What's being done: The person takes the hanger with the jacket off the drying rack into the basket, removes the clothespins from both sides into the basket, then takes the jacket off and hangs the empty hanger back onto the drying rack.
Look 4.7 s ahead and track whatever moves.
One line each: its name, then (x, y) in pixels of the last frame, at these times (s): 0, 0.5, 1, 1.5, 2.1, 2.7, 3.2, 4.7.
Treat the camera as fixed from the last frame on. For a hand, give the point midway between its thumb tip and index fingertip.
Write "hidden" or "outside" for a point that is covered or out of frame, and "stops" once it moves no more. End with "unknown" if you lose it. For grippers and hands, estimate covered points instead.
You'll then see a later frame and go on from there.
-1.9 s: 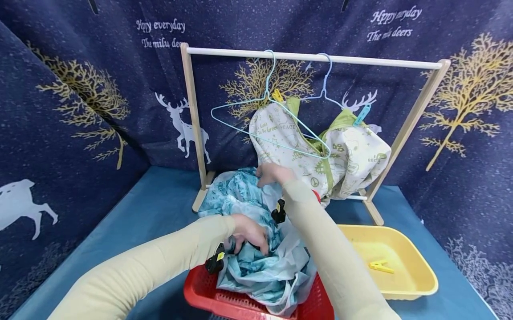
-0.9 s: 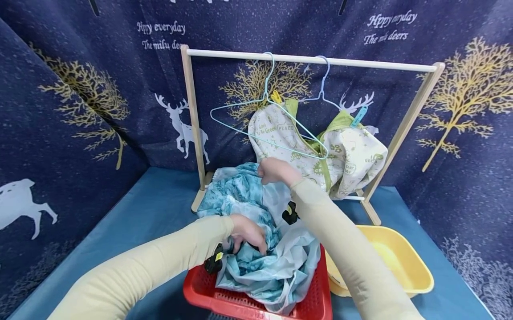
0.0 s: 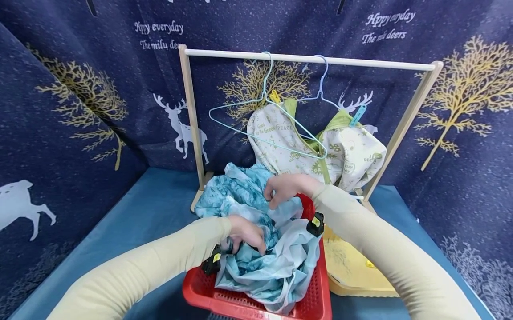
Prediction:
blue tie-dye garment: (258, 251) (257, 253) (259, 239) (255, 248) (249, 248) (250, 243) (248, 241) (250, 246)
left hand: (265, 253) (264, 252) (261, 257) (252, 248) (247, 228) (235, 171) (232, 185) (245, 210)
right hand: (274, 203) (279, 226) (279, 245) (267, 262) (257, 272) (255, 278) (255, 278) (258, 283)

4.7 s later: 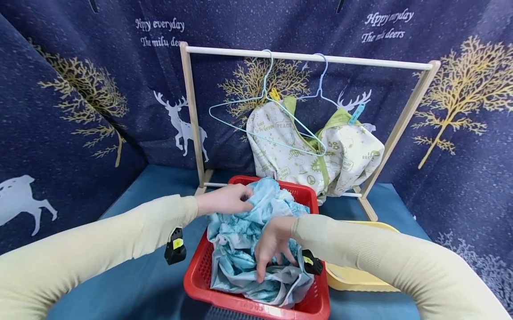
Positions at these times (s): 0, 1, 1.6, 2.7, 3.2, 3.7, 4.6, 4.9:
blue tie-dye garment: (250, 242) (255, 253) (257, 259) (263, 254) stops
left hand: (245, 206) (249, 255) (253, 257) (254, 250) (255, 251) (256, 251) (255, 225) (253, 217)
right hand: (258, 278) (260, 278) (263, 268) (261, 221) (260, 223) (263, 225) (266, 200) (270, 190)

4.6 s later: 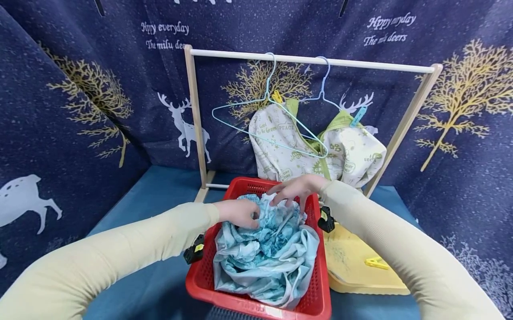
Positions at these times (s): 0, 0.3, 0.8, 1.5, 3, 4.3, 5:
left hand: (256, 226) (255, 218) (251, 211) (248, 200) (224, 175) (198, 143) (193, 129)
right hand: (268, 201) (272, 191) (289, 183) (298, 183) (348, 140) (364, 124) (361, 130)

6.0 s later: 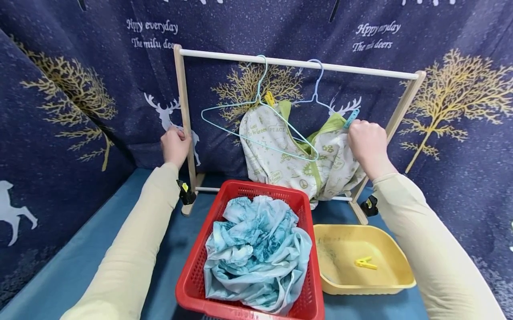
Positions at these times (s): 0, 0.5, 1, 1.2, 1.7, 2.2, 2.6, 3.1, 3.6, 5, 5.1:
white and green jacket: (307, 158) (311, 147) (318, 160) (320, 164) (318, 178) (316, 182) (316, 184) (310, 180) (302, 170) (305, 175) (309, 169)
lavender-blue hanger: (315, 99) (334, 82) (346, 103) (351, 111) (348, 150) (338, 164) (336, 169) (325, 156) (312, 116) (323, 133) (328, 124)
blue clothespin: (352, 118) (371, 105) (381, 126) (384, 137) (381, 162) (372, 173) (374, 178) (362, 166) (358, 130) (376, 143) (381, 136)
yellow clothespin: (269, 99) (283, 82) (295, 99) (301, 105) (296, 141) (288, 161) (288, 167) (269, 164) (255, 125) (256, 144) (261, 132)
right hand: (359, 131) (378, 119) (386, 140) (386, 150) (383, 173) (375, 182) (377, 186) (365, 173) (362, 141) (382, 153) (386, 145)

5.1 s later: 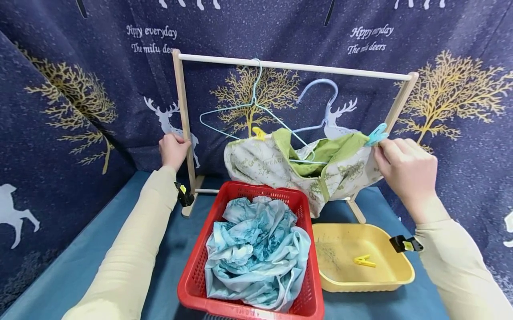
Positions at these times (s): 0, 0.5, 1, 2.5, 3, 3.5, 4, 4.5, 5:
white and green jacket: (306, 169) (299, 176) (278, 191) (277, 197) stops
lavender-blue hanger: (325, 124) (313, 136) (283, 171) (278, 179) (278, 178) (279, 179) (277, 179) stops
blue clothespin: (376, 135) (367, 144) (334, 177) (318, 192) stops
yellow clothespin: (259, 133) (244, 150) (225, 184) (226, 182) (227, 180) (227, 181) (225, 184) stops
left hand: (184, 140) (184, 140) (184, 140) (182, 141) (183, 144) (208, 173) (211, 193) stops
right hand: (380, 144) (372, 154) (340, 186) (324, 208) (324, 209) (324, 207) (323, 206) (319, 204) (317, 187)

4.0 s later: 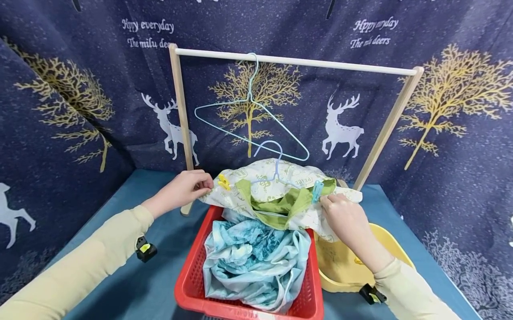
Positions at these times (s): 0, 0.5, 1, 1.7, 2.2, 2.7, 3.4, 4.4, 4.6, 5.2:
blue clothespin: (317, 190) (317, 191) (317, 193) (317, 198) (318, 200) (321, 200) (329, 195) (347, 194) (353, 198) (371, 215)
right hand: (324, 205) (320, 203) (318, 186) (318, 188) (321, 192) (327, 192) (339, 190) (361, 191) (366, 195) (381, 212)

